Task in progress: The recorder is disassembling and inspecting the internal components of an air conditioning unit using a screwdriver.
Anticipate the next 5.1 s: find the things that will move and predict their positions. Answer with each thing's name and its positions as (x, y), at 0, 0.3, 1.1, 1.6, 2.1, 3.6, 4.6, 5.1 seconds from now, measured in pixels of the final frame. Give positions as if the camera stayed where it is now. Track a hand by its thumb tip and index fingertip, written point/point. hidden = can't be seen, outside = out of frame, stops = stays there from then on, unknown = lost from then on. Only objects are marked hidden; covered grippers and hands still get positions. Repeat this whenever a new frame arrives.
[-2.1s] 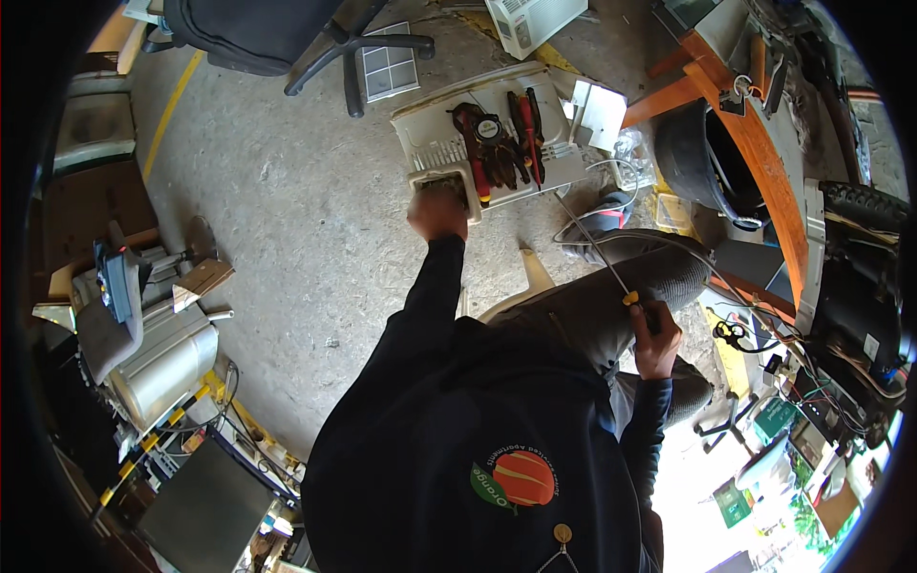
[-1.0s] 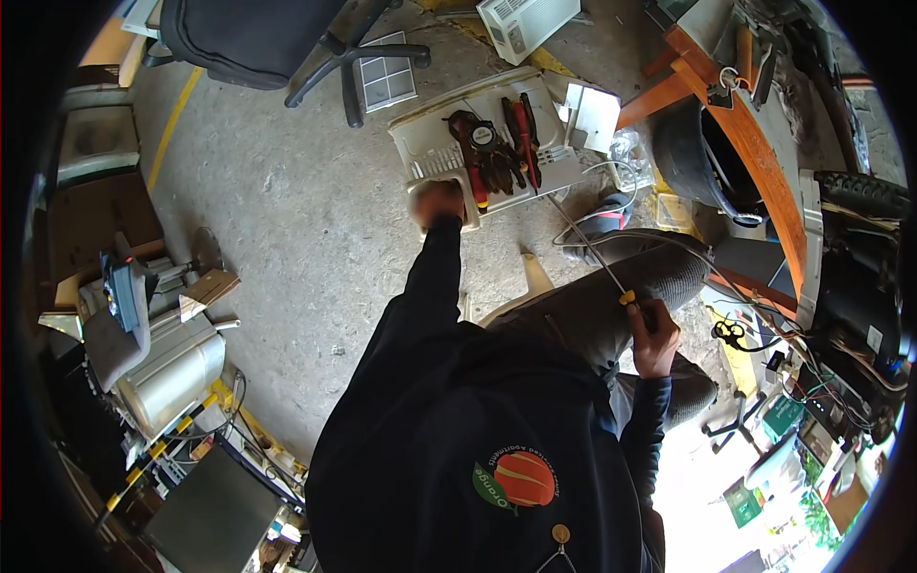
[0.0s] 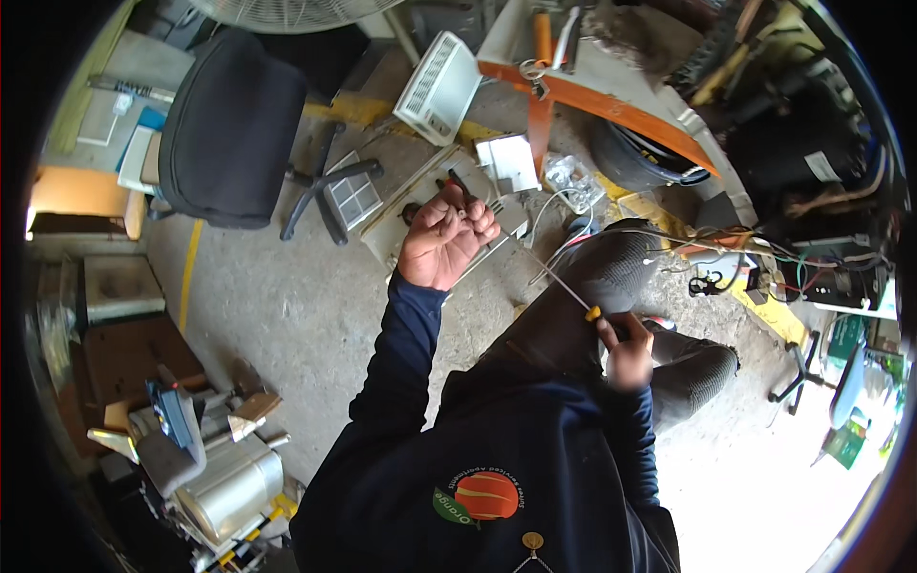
long screwdriver with yellow and black handle: (572, 292) (620, 323) (658, 351) (641, 338) (669, 348) (667, 333) (679, 339) (680, 336)
small metal screw: (461, 213) (556, 233) (639, 250) (694, 248) (731, 247) hidden hidden hidden
metal control box with capacitor and wires: (848, 251) (848, 251) (848, 251) (848, 251) (848, 251) (812, 247) stops
left hand: (456, 216)/(457, 206) (552, 243)/(551, 226) (638, 263)/(635, 247) (629, 208)/(633, 214) (729, 247)/(729, 251) (756, 223)/(754, 210) stops
right hand: (600, 326)/(607, 325) (640, 371)/(635, 368) (656, 393)/(653, 385) (632, 376)/(635, 370) (629, 384)/(635, 363) (640, 367)/(643, 342) (647, 350)/(660, 346) (675, 357)/(660, 346)

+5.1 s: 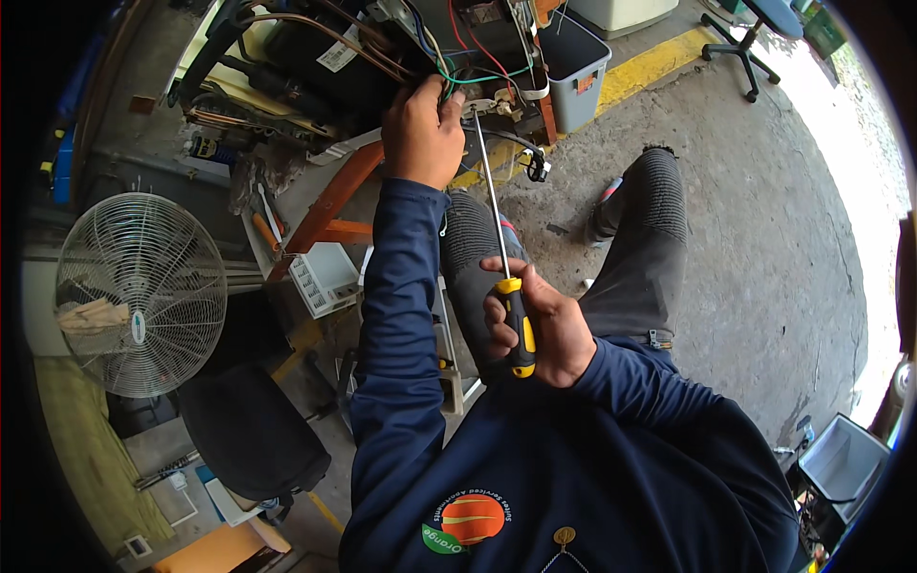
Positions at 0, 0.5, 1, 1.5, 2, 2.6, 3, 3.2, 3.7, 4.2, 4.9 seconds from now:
long screwdriver with yellow and black handle: (503, 254) (506, 252) (509, 251) (510, 249) (506, 254) (506, 252) (508, 253) (506, 255) (499, 256) (509, 250) (528, 249)
metal control box with capacitor and wires: (476, 32) (476, 27) (476, 25) (475, 24) (457, 14) (460, 12) (463, 11) (460, 12) (463, 11) (451, 10) (468, 6)
right hand: (525, 266)/(498, 282) (529, 256)/(497, 292) (542, 249)/(502, 287) (537, 246)/(500, 282) (531, 254)/(498, 292) (526, 256)/(500, 293) (524, 254)/(506, 287) (524, 260)/(501, 288) (516, 264)/(491, 296) (529, 259)/(504, 296) (546, 255)/(517, 298)

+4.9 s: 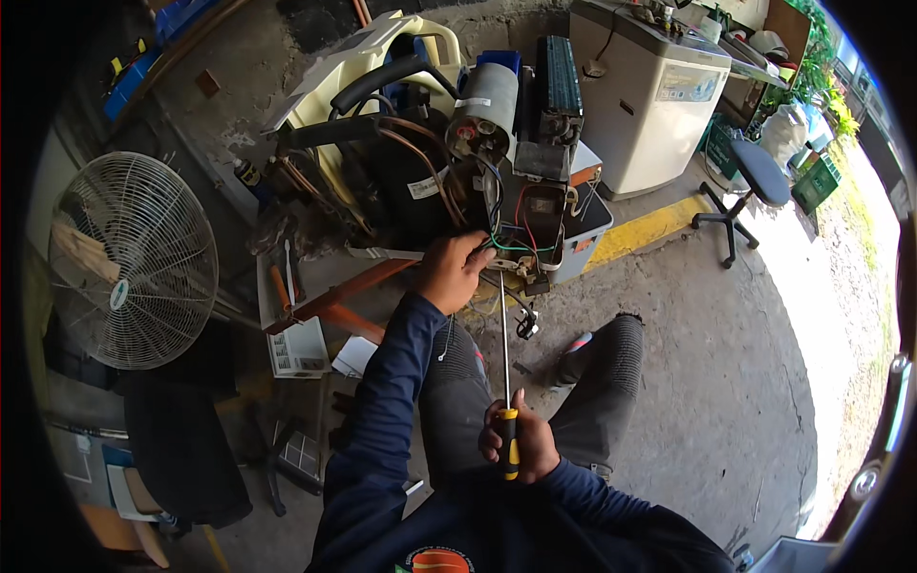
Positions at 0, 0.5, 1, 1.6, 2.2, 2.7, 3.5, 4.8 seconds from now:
metal control box with capacitor and wires: (527, 179) (540, 183) (542, 181) (541, 180) (549, 186) (544, 183) (534, 183) (531, 185)
left hand: (489, 257)/(487, 246) (498, 289)/(498, 248) (504, 293)/(495, 252) (500, 288)/(496, 247) (491, 280)/(497, 246) (495, 250)/(491, 254) stops

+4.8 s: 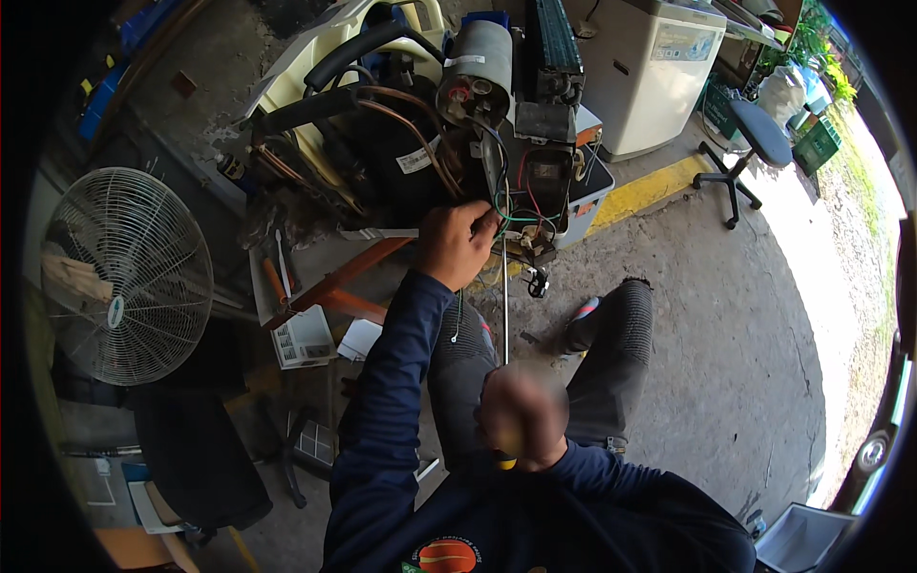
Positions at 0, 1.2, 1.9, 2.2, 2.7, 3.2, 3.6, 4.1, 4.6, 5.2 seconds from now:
long screwdriver with yellow and black handle: (506, 355) (502, 352) (503, 354) (504, 352) (498, 353) (495, 352) (494, 352) (493, 352) (530, 379) (454, 365)
metal control box with capacitor and wires: (527, 149) (524, 149) (523, 149) (522, 146) (511, 146) (501, 147) (496, 148) (500, 147) (518, 146) (524, 145)
left hand: (491, 221)/(487, 227) (488, 222)/(487, 225) (489, 231)/(484, 231) (509, 230)/(494, 224) (493, 223)/(477, 229) (484, 223)/(475, 222) (480, 221)/(473, 211) (481, 222)/(475, 212) (488, 233)/(474, 232) (497, 383)/(494, 368)
right hand: (521, 368)/(488, 389) (507, 366)/(481, 384) (506, 367)/(486, 382) (503, 367)/(485, 383) (494, 368)/(485, 390) (489, 368)/(487, 392) (483, 367)/(485, 393) (480, 369)/(485, 395) (510, 424)/(518, 431) (493, 398)/(490, 363)

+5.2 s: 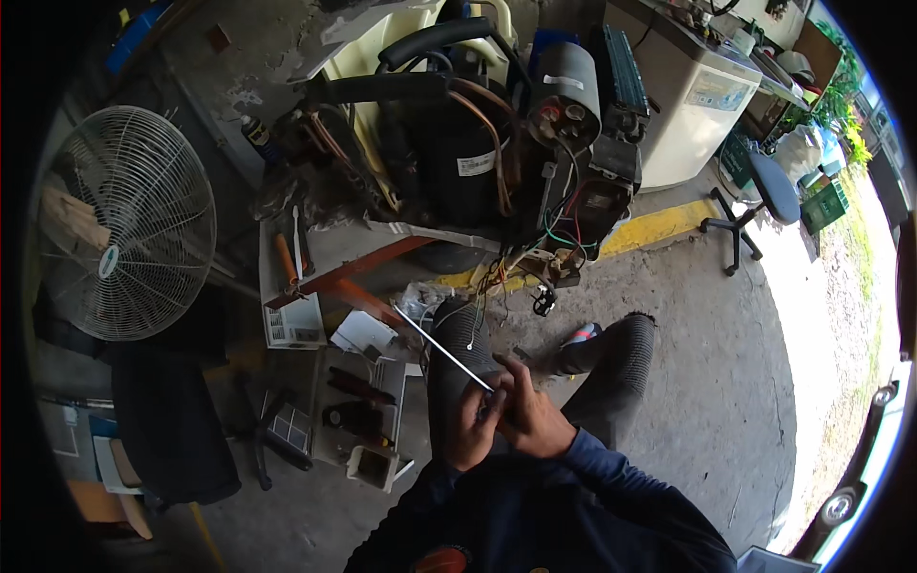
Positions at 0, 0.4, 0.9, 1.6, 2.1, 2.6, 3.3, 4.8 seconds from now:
long screwdriver with yellow and black handle: (470, 374) (425, 397) (420, 406) (283, 283) (321, 225) (321, 225) (321, 225) hidden
metal control box with capacitor and wires: (590, 179) (590, 179) (590, 179) (590, 179) (590, 179) (590, 179) (590, 179) (617, 184)
left hand: (507, 397)/(506, 382) (362, 354)/(377, 365) (324, 358)/(352, 372) (354, 375)/(348, 347) (331, 282)/(339, 271) (309, 328)/(312, 316) (539, 211)/(502, 139) (545, 109)/(515, 73)
right hand: (501, 411)/(504, 376) (470, 426)/(449, 388) (478, 432)/(457, 404) (525, 384)/(518, 368) (594, 390)/(593, 377) (588, 343)/(584, 332) (594, 263)/(563, 268) (577, 263)/(563, 258)

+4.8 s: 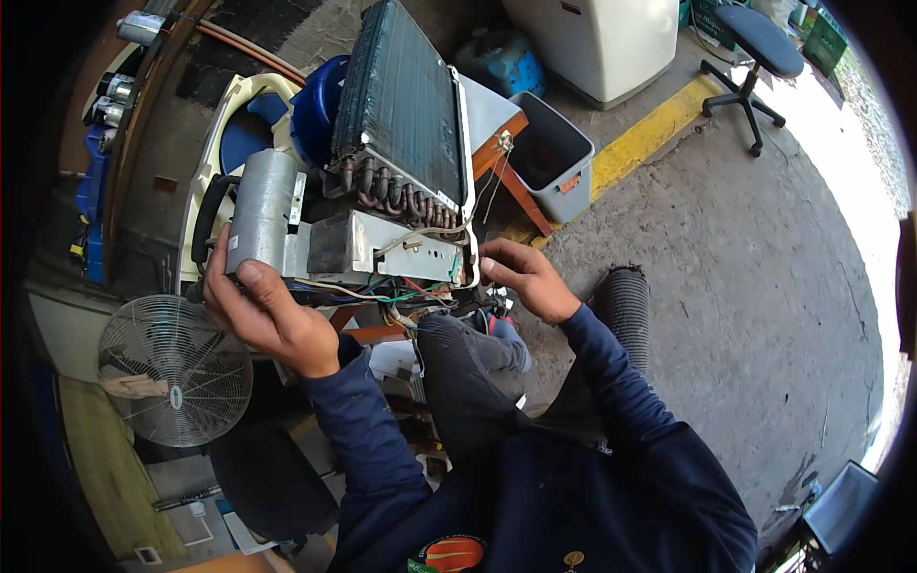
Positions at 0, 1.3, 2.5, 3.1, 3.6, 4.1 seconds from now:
metal control box with capacitor and wires: (365, 251) (366, 251) (359, 257) (363, 241) (374, 234) (383, 232)
left hand: (244, 267)/(235, 227) (221, 287)/(198, 228) (229, 287)/(203, 232) (274, 247)/(229, 208) (294, 232)/(234, 204) (389, 356)/(371, 345)
right hand: (488, 265)/(477, 263) (464, 257)/(472, 259) (470, 266)/(476, 265) (491, 249)/(489, 248) (509, 247)/(498, 242) (564, 225)/(555, 240)

